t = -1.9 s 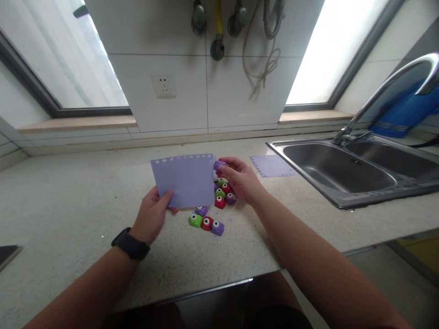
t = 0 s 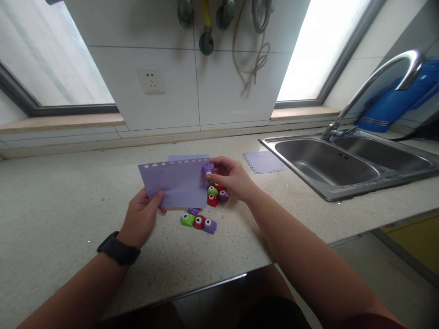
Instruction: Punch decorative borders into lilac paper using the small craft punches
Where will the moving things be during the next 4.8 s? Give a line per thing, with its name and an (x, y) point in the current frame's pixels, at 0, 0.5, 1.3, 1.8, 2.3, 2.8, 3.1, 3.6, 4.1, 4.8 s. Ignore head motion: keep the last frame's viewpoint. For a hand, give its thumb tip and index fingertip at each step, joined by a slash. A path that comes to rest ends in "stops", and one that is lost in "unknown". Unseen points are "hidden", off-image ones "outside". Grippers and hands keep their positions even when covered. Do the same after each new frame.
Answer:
right hand: (205, 178)/(207, 164) (204, 178)/(208, 166) (205, 178)/(208, 166) (206, 180)/(206, 167) (206, 182)/(207, 171) (207, 184)/(213, 174) (207, 184)/(214, 173) (207, 185)/(214, 174) stops

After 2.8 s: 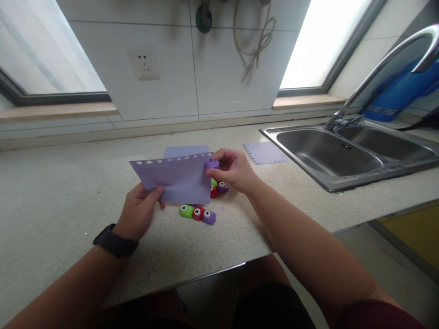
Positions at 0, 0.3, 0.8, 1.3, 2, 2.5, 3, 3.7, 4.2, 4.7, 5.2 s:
purple craft punch: (212, 166) (213, 166) (212, 166) (212, 166) (212, 166) (213, 168) (215, 169) (214, 174) (215, 160) (217, 155) (216, 165)
left hand: (163, 189)/(164, 189) (164, 188)/(164, 188) (164, 189)/(163, 189) (164, 189)/(164, 188) (164, 189)/(163, 186) (164, 190)/(164, 189) (165, 190)/(164, 191) (166, 186)/(166, 191) (162, 184)/(162, 186) (163, 183)/(162, 185) (162, 181)/(161, 180)
right hand: (205, 175)/(212, 164) (205, 175)/(213, 164) (206, 176)/(214, 164) (206, 178)/(215, 165) (206, 179)/(214, 164) (206, 178)/(215, 166) (205, 179)/(217, 167) (206, 183)/(215, 172) (207, 165)/(211, 158) (216, 150)/(215, 156) (215, 156)/(225, 171)

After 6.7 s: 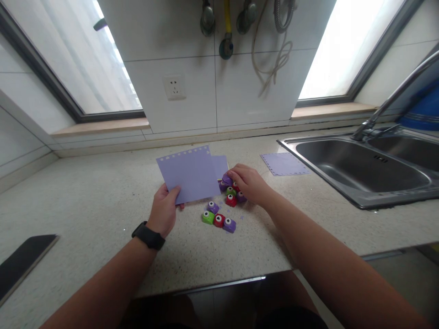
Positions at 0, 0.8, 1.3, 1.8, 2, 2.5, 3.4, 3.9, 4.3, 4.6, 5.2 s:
lilac paper sheet with punched border: (189, 175) (184, 173) (181, 172) (178, 172) (180, 172) (179, 172) (189, 177) (195, 179) stops
purple craft punch: hidden (213, 191) (213, 191) (213, 191) (213, 191) (214, 192) (227, 165) (233, 161) (234, 166) (233, 167) (229, 170)
left hand: (183, 186)/(181, 186) (179, 185)/(176, 184) (177, 184)/(173, 184) (174, 184)/(171, 184) (174, 184)/(172, 184) (174, 184)/(172, 184) (181, 185)/(180, 182) (185, 188)/(180, 184) stops
right hand: (228, 172)/(228, 182) (219, 195)/(224, 194) (221, 182)/(222, 182) (217, 182)/(215, 182) (213, 188)/(212, 185) (214, 193)/(216, 192) (230, 162)/(235, 164) (233, 167)/(235, 157) (231, 177)/(237, 163) (231, 178)/(236, 164) (228, 182)/(232, 167)

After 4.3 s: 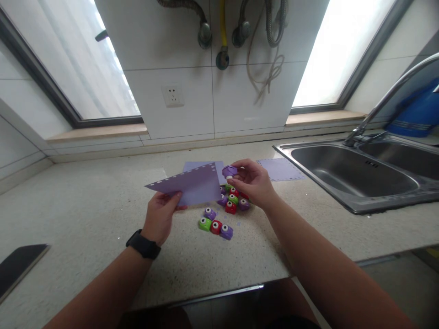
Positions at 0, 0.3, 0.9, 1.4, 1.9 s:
purple craft punch: (230, 172) (229, 173) (226, 176) (224, 180) (224, 181)
right hand: (227, 184)/(234, 169) (227, 184)/(232, 170) (224, 188)/(228, 173) (222, 192)/(224, 174) (222, 191)/(222, 175)

